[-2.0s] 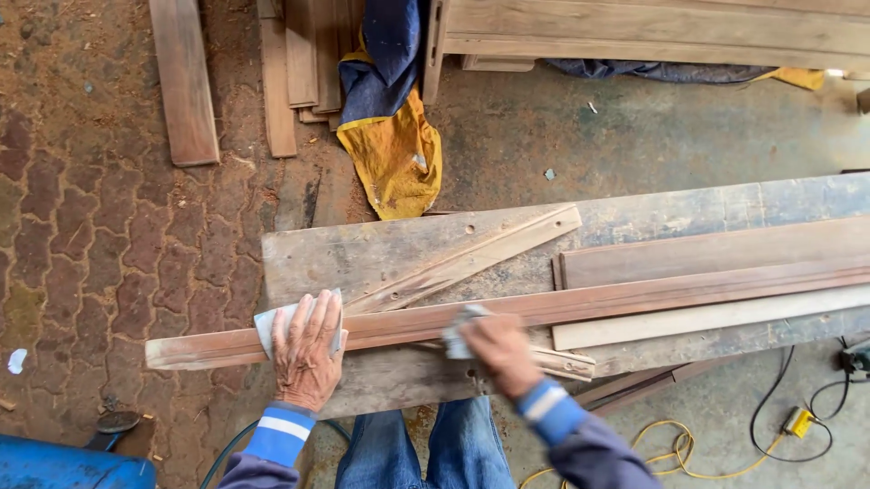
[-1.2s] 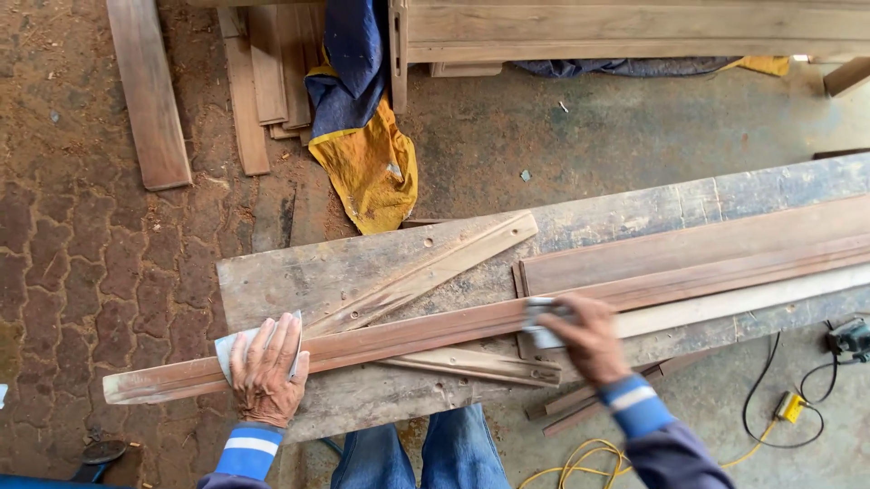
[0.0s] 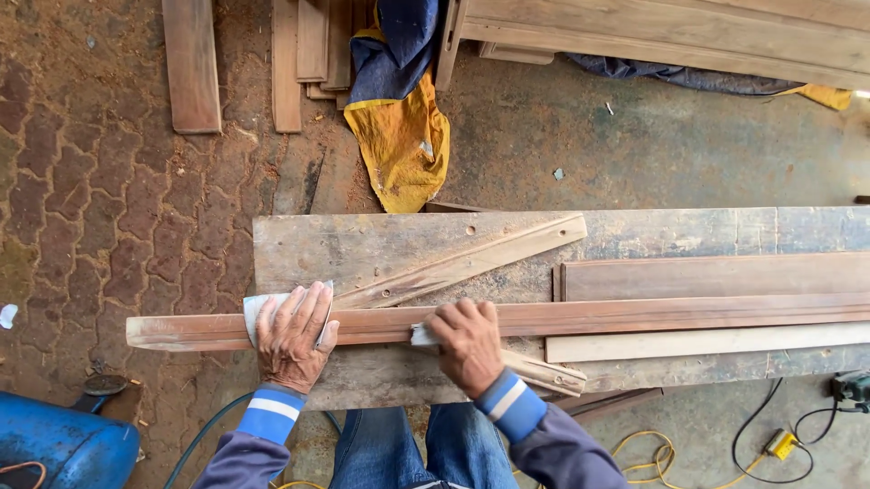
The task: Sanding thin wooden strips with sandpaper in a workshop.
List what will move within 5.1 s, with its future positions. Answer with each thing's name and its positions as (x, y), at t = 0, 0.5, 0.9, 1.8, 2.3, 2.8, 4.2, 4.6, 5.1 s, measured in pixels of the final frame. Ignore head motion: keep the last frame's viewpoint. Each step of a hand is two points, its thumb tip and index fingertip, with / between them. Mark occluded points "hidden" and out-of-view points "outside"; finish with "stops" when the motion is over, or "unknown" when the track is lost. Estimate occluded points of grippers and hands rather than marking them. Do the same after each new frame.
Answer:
long reddish wooden strip: (530, 319) (541, 322) (553, 319) (550, 320) (551, 316) (566, 316) (564, 311) (624, 309) (646, 311)
folded gray sandpaper: (426, 334) (428, 334) (448, 329) (452, 326) (425, 330) (420, 323) (618, 309) (694, 302) (810, 311)
pale sandpaper sheet: (277, 312) (279, 313) (278, 313) (279, 312) (277, 311) (281, 306) (323, 307) (373, 299) (375, 301)
left hand: (335, 322)/(328, 289) (335, 322)/(328, 290) (335, 322)/(328, 290) (335, 322)/(328, 289) (335, 321)/(329, 287) (334, 319)/(331, 284) (371, 322)/(369, 285) (417, 318)/(416, 279) (416, 317)/(415, 279)
right hand: (463, 329)/(445, 320) (454, 326)/(444, 319) (484, 323)/(468, 317) (476, 324)/(464, 317) (456, 329)/(455, 324) (452, 322)/(450, 316) (615, 309)/(615, 311) (681, 303)/(687, 302) (782, 309)/(783, 315)

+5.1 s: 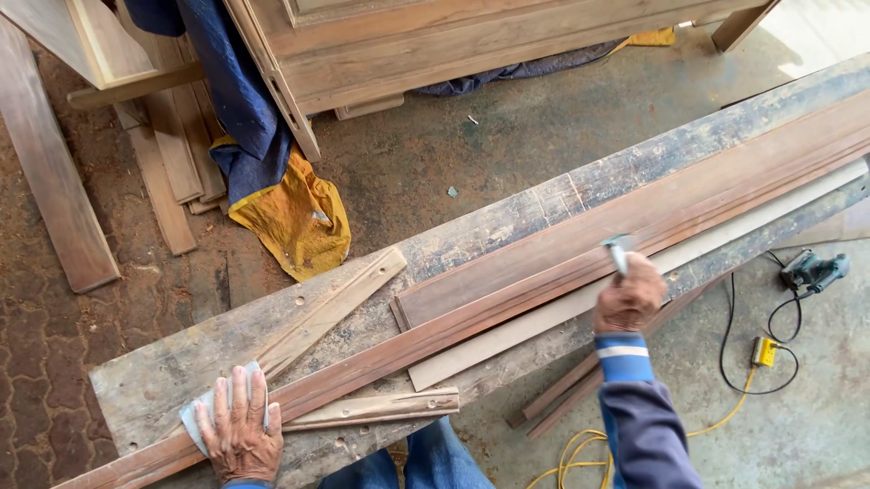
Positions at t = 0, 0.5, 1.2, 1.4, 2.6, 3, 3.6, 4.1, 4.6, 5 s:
long reddish wooden strip: (496, 307) (491, 308) (448, 331) (400, 353) (366, 371) (341, 382) (333, 383) (340, 379) (355, 373) (297, 398)
folded gray sandpaper: (617, 254) (564, 277) (390, 356) (333, 374) (312, 387) (269, 406) (271, 405) (289, 389) (308, 383) (350, 361)
pale sandpaper sheet: (217, 410) (211, 410) (223, 410) (178, 426) (117, 455) (119, 453) stops
left hand: (274, 405)/(257, 372) (273, 406)/(255, 372) (283, 402)/(260, 369) (236, 413)/(209, 382) (170, 424)/(136, 403) (172, 424)/(139, 404) stops
right hand: (597, 261)/(601, 266) (555, 297)/(551, 273) (413, 386)/(370, 368) (359, 401)/(317, 385) (343, 402)/(299, 404) (307, 415)/(245, 431) (310, 420)/(256, 419) (327, 404)/(268, 409) (333, 401)/(283, 397) (367, 387)/(324, 384)

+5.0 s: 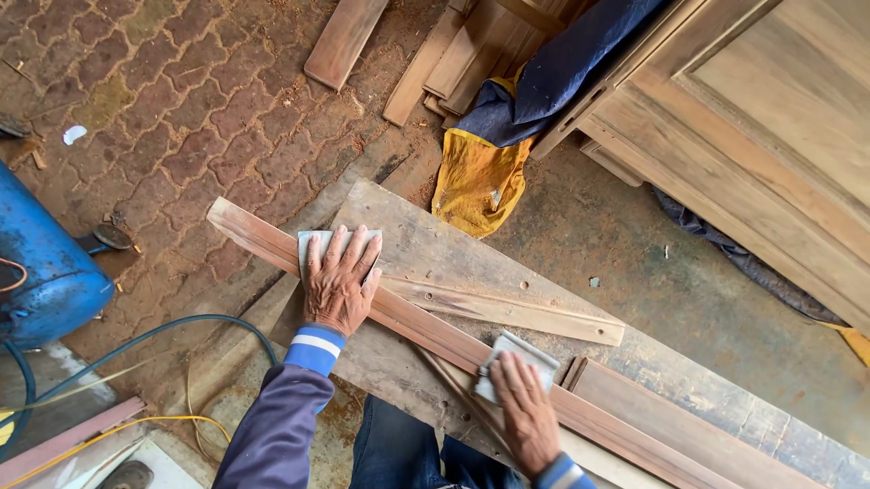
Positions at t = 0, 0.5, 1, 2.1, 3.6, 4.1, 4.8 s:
long reddish wooden strip: (469, 353) (484, 360) (511, 374) (467, 344) (411, 324) (412, 323) (463, 354)
folded gray sandpaper: (517, 367) (538, 395) (597, 423) (536, 381) (281, 248) (314, 260) (423, 330)
pale sandpaper sheet: (336, 253) (337, 253) (332, 261) hidden (230, 221) stops
left hand: (378, 273)/(377, 236) (380, 271)/(379, 235) (378, 271)/(372, 237) (276, 238)/(261, 210) (243, 210)/(247, 200) stops
right hand: (503, 394)/(488, 362) (524, 418)/(510, 381) (584, 442)/(569, 410) (521, 408)/(511, 377) (282, 293)/(262, 250) (319, 300)/(284, 257) (416, 347)/(393, 310)

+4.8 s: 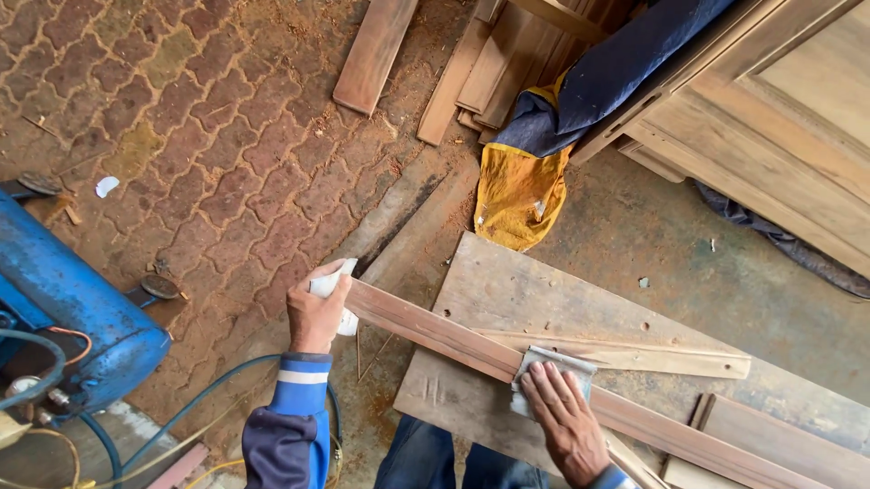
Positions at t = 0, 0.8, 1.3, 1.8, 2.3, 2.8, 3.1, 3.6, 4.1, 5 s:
long reddish wooden strip: (605, 407) (522, 371) (523, 373) (479, 352) (464, 338) (459, 333) (474, 348) (410, 315) (389, 310) (537, 380)
folded gray sandpaper: (551, 382) (559, 404) (559, 395) (511, 370) (478, 357) (487, 347) (509, 366) (431, 332) (409, 326) (585, 388)
pale sandpaper sheet: (336, 289) (348, 283) (406, 290) (407, 291) (404, 290) (405, 288) (343, 250) (361, 256) (360, 262) (351, 250)
left hand: (346, 272)/(342, 260) (351, 293)/(326, 270) (423, 308)/(424, 266) (431, 300)/(427, 267) (425, 304)/(424, 266) (420, 298)/(417, 263) (345, 263)/(331, 239) (340, 252)/(346, 259) (339, 258)/(350, 255) (342, 256)/(333, 247)
right hand: (543, 398)/(517, 364) (574, 423)/(556, 407) (575, 412)/(558, 384) (531, 391)/(504, 364) (506, 372)/(480, 352) (513, 371)/(485, 348) (531, 380)/(501, 356) (451, 350)/(425, 323) (427, 343)/(401, 315) (585, 414)/(567, 378)

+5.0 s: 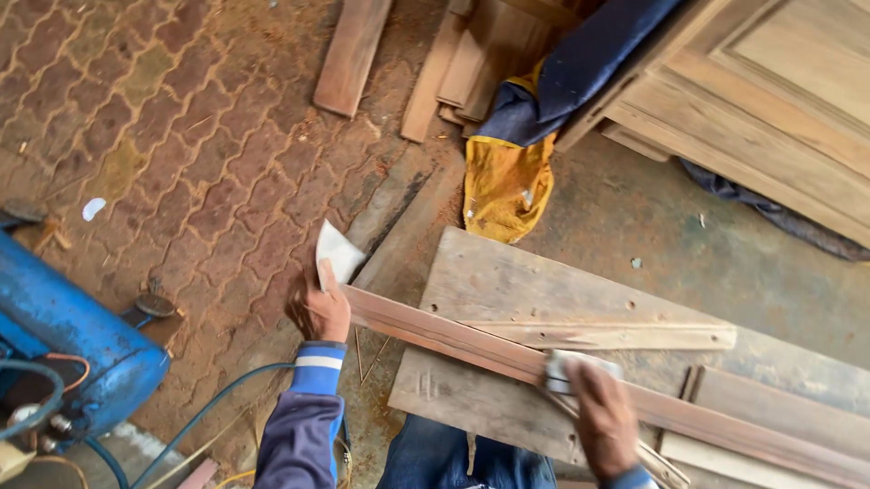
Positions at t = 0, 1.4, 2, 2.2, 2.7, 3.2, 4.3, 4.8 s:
long reddish wooden strip: (530, 367) (626, 388) (734, 424) (752, 430) outside outside outside outside
folded gray sandpaper: (578, 371) (673, 398) (677, 391) (704, 405) (768, 432) (866, 468) outside outside
pale sandpaper sheet: (337, 254) (552, 355) (499, 322) (492, 322) (656, 377) (750, 389) (739, 383) (703, 374)
left hand: (327, 260)/(319, 252) (554, 379)/(574, 345) (520, 359)/(534, 322) (512, 356)/(527, 321) (647, 410)/(681, 380) (750, 417)/(772, 387) (739, 418)/(753, 385) unknown
right hand: (580, 396)/(559, 362) (660, 407)/(670, 394) (676, 404)/(685, 393) (715, 418)/(714, 406) (767, 439)/(785, 425) (869, 473)/outside outside outside

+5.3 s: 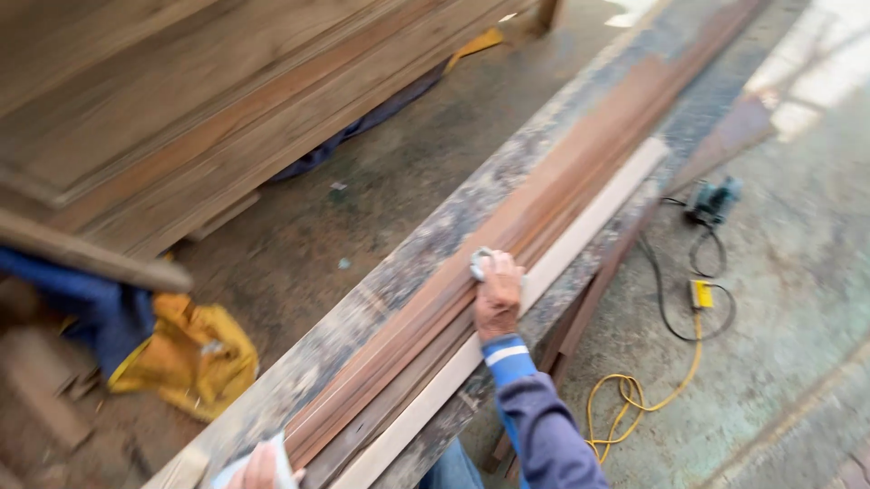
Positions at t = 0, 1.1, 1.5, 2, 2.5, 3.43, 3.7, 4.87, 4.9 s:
long reddish wooden strip: (523, 242) (462, 295) (523, 247) (531, 239) (526, 255) (494, 271) (488, 277) (512, 254) (518, 246)
folded gray sandpaper: (484, 264) (476, 268) (468, 273) (480, 261) (442, 329) (429, 342) (509, 256) (455, 302) (469, 288)
pale sandpaper sheet: (258, 466) outside stops
left hand: (300, 471)/(267, 453) outside/(249, 459) (258, 479)/(255, 461) (262, 482)/(256, 463) (257, 477)/(254, 465) outside/(251, 459) outside/(254, 457) (258, 477)/(257, 462) (258, 478)/(256, 462)
right hand: (487, 275)/(485, 258) (464, 288)/(455, 275) (454, 291)/(440, 299) (467, 280)/(457, 283) (460, 321)/(447, 310) (430, 356)/(418, 345) (506, 272)/(497, 252) (468, 294)/(463, 284) (474, 286)/(474, 274)

